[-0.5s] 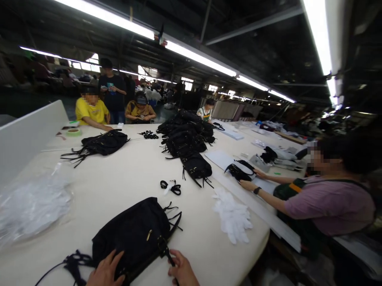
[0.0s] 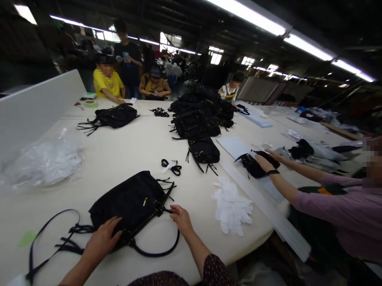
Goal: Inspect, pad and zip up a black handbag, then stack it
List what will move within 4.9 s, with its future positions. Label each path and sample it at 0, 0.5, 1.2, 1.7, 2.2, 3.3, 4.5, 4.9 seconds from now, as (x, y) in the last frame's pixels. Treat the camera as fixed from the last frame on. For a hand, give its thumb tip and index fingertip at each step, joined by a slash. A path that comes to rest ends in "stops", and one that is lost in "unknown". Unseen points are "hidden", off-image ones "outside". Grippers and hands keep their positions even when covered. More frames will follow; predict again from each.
black handbag with gold buckles: (127, 206) (129, 205) (131, 201) (129, 202) (130, 202) (131, 206) (136, 212) (136, 210)
left hand: (120, 228)/(121, 217) (132, 228)/(133, 219) (108, 259)/(112, 252) (94, 267)/(98, 247) (100, 276)/(105, 273) (123, 268)/(125, 267) outside (122, 281)/outside
right hand: (170, 214)/(169, 205) (174, 221)/(170, 214) (176, 206)/(173, 201) (157, 212)/(153, 210) (141, 215)/(138, 216) (130, 263)/(123, 262) (167, 203)/(166, 204) (171, 193)/(170, 193)

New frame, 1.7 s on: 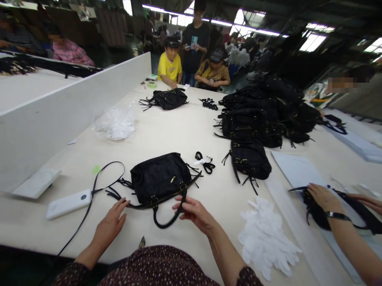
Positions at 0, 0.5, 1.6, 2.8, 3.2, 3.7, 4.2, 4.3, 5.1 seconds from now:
black handbag with gold buckles: (160, 179) (160, 179) (160, 183) (162, 189) (162, 188) (163, 189) (163, 189) (164, 187) (161, 186)
left hand: (124, 213)/(130, 201) (126, 223)/(129, 223) (141, 229)/(143, 228) (136, 240)/(132, 250) (138, 238)/(136, 245) (136, 234)/(135, 243) (155, 212)/(158, 206) (162, 209)/(166, 203) (174, 200)/(173, 202)
right hand: (181, 201)/(177, 196) (165, 195)/(163, 194) (147, 228)/(143, 224) (190, 196)/(189, 196) (197, 189)/(195, 188) (200, 188)/(198, 186) (185, 207)/(183, 203) (183, 207)/(181, 203) (179, 204)/(176, 197)

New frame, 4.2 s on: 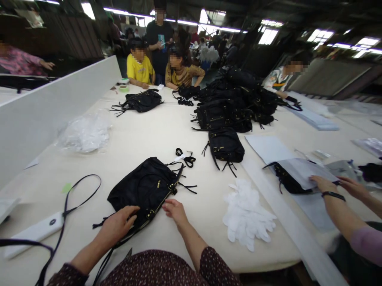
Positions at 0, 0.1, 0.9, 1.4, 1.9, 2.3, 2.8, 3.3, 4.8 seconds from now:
black handbag with gold buckles: (142, 191) (142, 188) (141, 188) (141, 189) (139, 189) (142, 190) (147, 186) (144, 169) (137, 189)
left hand: (134, 215)/(138, 209) (142, 211)/(147, 204) (156, 200)/(156, 201) (155, 198)/(154, 199) (152, 191)/(161, 182) (150, 176)/(157, 176) (151, 173)/(163, 171) (132, 163)/(131, 148) (145, 179)/(145, 176)
right hand: (167, 203)/(166, 200) (165, 204)/(164, 201) (161, 202)/(157, 195) (174, 203)/(167, 200) (166, 200)/(166, 202) (171, 203)/(170, 203) (172, 199)/(170, 199) (147, 185)/(164, 164) (163, 188)/(158, 187)

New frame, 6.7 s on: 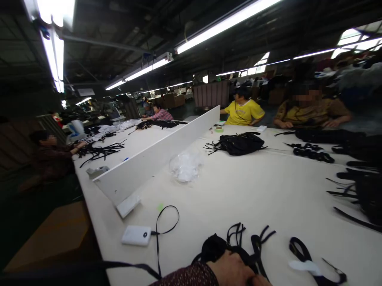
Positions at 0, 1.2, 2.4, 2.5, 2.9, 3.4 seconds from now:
black handbag with gold buckles: (226, 261) outside outside outside outside outside
left hand: outside/(249, 281) outside outside outside outside outside

